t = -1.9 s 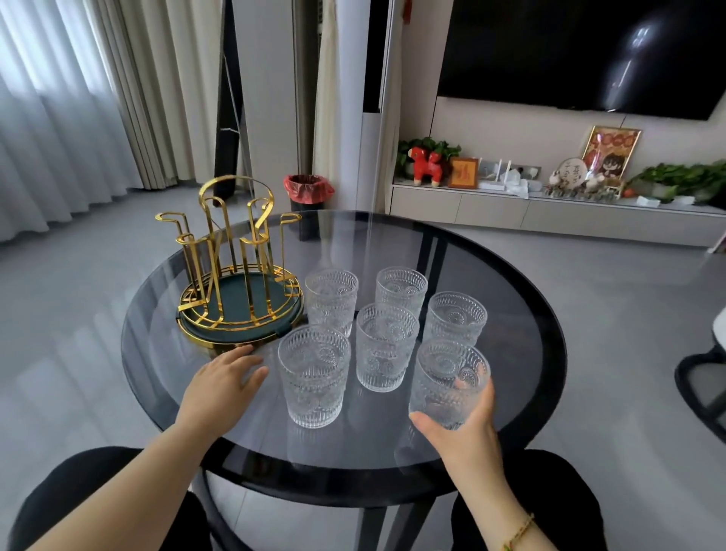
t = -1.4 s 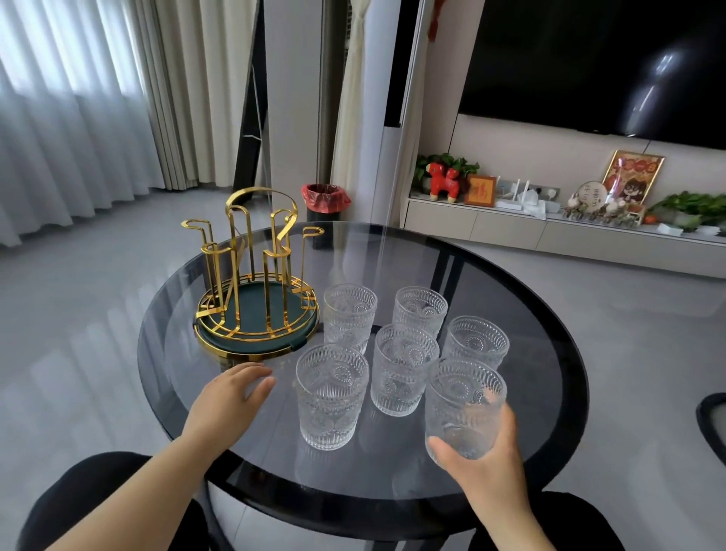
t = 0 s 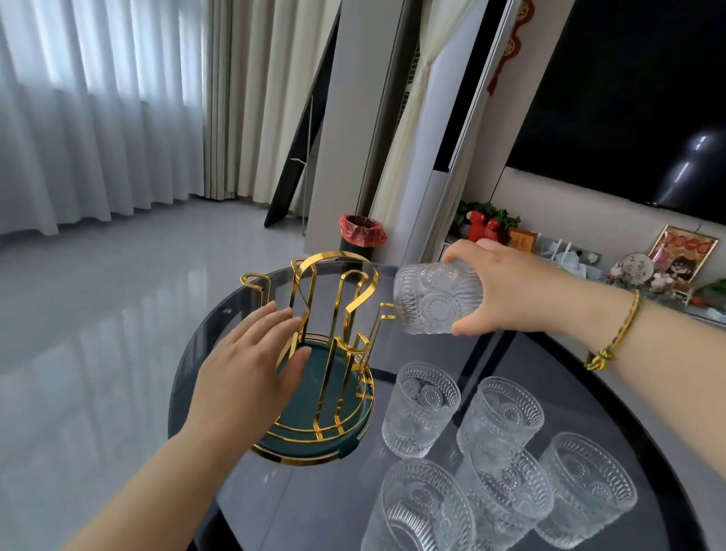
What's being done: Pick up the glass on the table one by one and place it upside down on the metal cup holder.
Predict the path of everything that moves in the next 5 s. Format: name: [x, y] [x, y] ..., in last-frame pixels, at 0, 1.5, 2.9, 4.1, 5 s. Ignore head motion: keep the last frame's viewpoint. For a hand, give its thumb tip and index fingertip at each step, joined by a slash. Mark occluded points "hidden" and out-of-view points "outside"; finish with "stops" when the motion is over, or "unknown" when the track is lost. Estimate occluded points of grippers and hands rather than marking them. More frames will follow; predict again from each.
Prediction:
clear embossed glass: [437, 298] [385, 337] [401, 330] stops
clear embossed glass: [503, 498] [503, 498] [503, 498] [524, 371] [363, 325]
left hand: [308, 352]/[297, 328] [302, 334]/[300, 319] [315, 467]/[312, 425] [313, 346]/[300, 298] [296, 311]/[302, 295]
right hand: [445, 332]/[434, 259] [365, 338]/[375, 277] outside/[526, 492] [502, 432]/[549, 358] [350, 328]/[360, 261]

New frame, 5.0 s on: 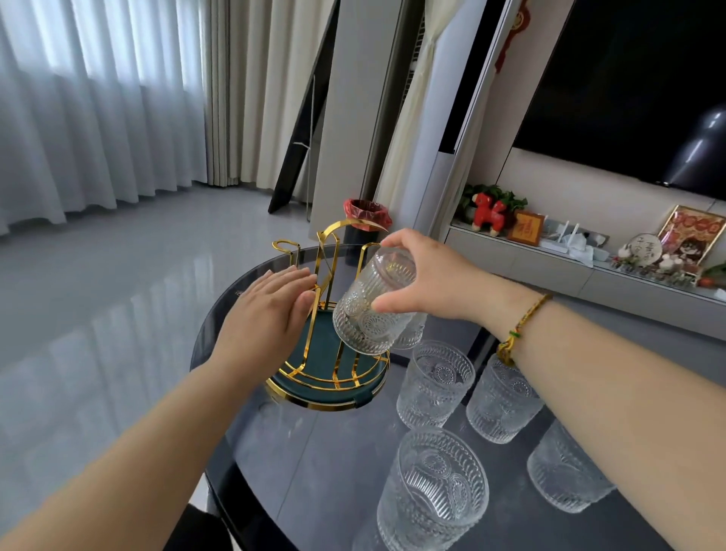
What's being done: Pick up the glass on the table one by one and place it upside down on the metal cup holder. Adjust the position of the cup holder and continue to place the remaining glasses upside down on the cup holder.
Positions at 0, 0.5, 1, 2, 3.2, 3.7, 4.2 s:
gold cup holder with green tray: [327, 329] [327, 329] [327, 329] [327, 329] [328, 323] [313, 331] [324, 345]
clear embossed glass: [377, 301] [360, 325] [360, 333] [405, 331] stops
clear embossed glass: [429, 494] [429, 494] [429, 494] [433, 491] [498, 389] [498, 381] [504, 370]
left hand: [312, 288]/[316, 274] [312, 291]/[316, 276] [318, 293]/[319, 272] [324, 456]/[310, 407] [376, 217]/[374, 217] [354, 227]/[340, 228] [352, 224]/[348, 213]
right hand: [365, 304]/[373, 239] [344, 323]/[349, 263] [343, 324]/[349, 268] outside/[441, 450] [461, 435]/[500, 383] [464, 429]/[496, 375] [475, 415]/[509, 350]

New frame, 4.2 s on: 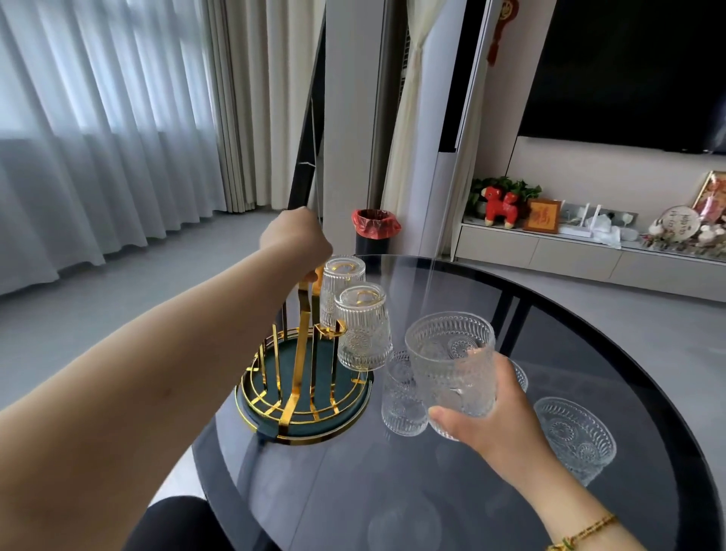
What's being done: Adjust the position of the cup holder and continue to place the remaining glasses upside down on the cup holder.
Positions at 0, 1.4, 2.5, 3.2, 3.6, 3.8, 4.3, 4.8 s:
gold cup holder with green tray: [303, 358] [290, 361] [290, 361] [290, 361] [294, 358] [296, 356] [303, 354] [310, 343]
clear embossed glass: [454, 369] [335, 337] [335, 362] [363, 326] stops
left hand: [313, 244]/[311, 234] [264, 320]/[276, 307] [268, 327]/[280, 307] [299, 260]/[340, 244] unknown
right hand: [423, 414]/[457, 350] [344, 359]/[318, 294] [309, 377]/[306, 300] [356, 363]/[354, 295] [351, 351]/[355, 287] [359, 349]/[364, 287] [397, 346]/[401, 299] [449, 400]/[457, 346]

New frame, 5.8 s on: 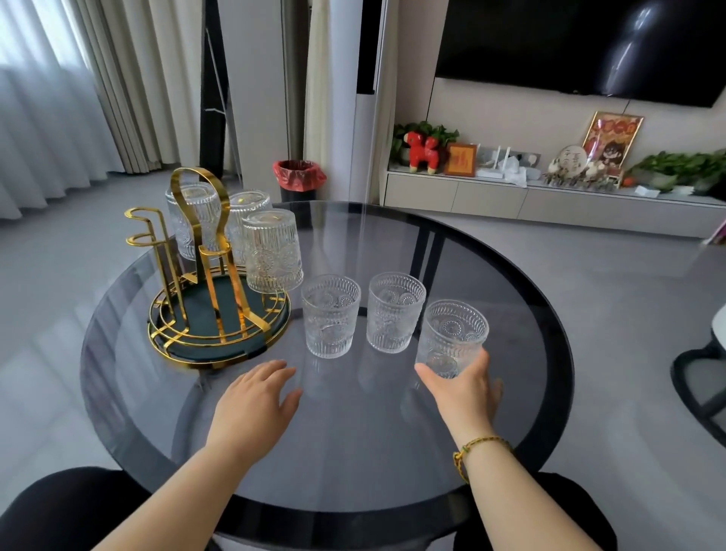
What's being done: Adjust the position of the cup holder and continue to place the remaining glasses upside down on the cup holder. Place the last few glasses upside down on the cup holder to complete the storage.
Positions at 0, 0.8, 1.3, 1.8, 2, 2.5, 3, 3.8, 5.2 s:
clear embossed glass: [450, 340] [359, 253] [230, 217] [210, 276] [210, 281] [215, 286] stops
clear embossed glass: [394, 311] [394, 311] [394, 311] [394, 311] [394, 311] [394, 311] [394, 311] [394, 312] [332, 227]
left hand: [303, 380]/[296, 352] [189, 359]/[171, 326] [172, 339]/[163, 316] [169, 339]/[160, 316] [171, 337]/[161, 315] [174, 340]/[164, 318] [215, 365]/[230, 384] [295, 379]/[295, 360] [177, 364]/[179, 353]
right hand: [415, 363]/[468, 346] [350, 293]/[375, 235] [226, 227]/[208, 160] [199, 287]/[176, 224] [197, 289]/[176, 226] [195, 288]/[180, 228] [295, 283]/[288, 229] [368, 342]/[420, 300] [326, 270]/[342, 210]

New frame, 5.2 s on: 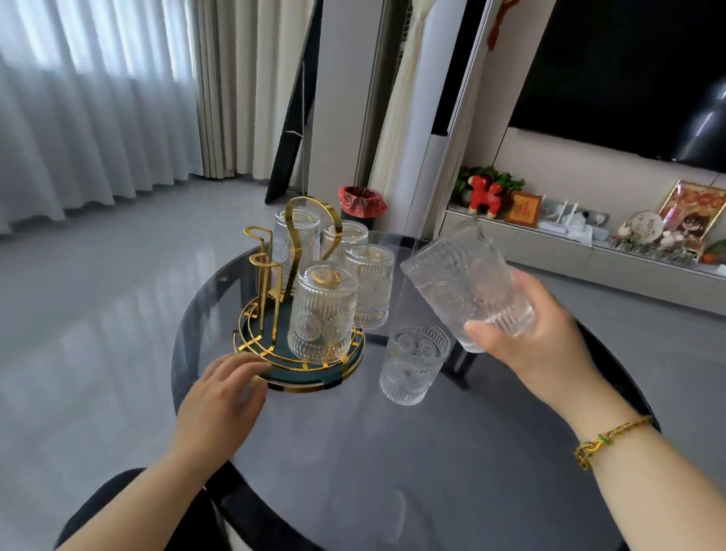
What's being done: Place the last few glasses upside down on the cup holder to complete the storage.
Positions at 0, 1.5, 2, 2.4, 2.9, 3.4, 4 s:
clear embossed glass: [468, 286] [262, 283] [261, 295] stops
left hand: [267, 384]/[270, 372] [253, 366]/[243, 332] [252, 364]/[241, 331] [253, 370]/[243, 338] [317, 414]/[304, 410] [331, 450]/[326, 426] [336, 432]/[335, 403]
right hand: [462, 330]/[486, 272] [240, 281]/[242, 230] [234, 281]/[239, 235] [252, 281]/[255, 229] [417, 326]/[424, 284] [382, 386]/[438, 349] [383, 384]/[420, 358]

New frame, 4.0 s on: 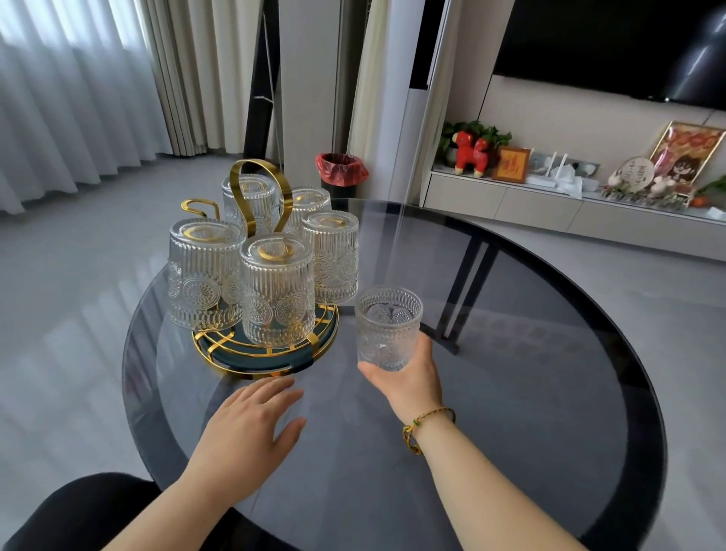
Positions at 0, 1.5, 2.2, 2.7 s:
clear embossed glass: [388, 328] [182, 137] [174, 189] [187, 228]
left hand: [306, 417]/[305, 387] [213, 370]/[202, 331] stops
right hand: [356, 362]/[397, 331] [149, 128]/[186, 63] [158, 195]/[160, 129] [178, 232]/[178, 178]

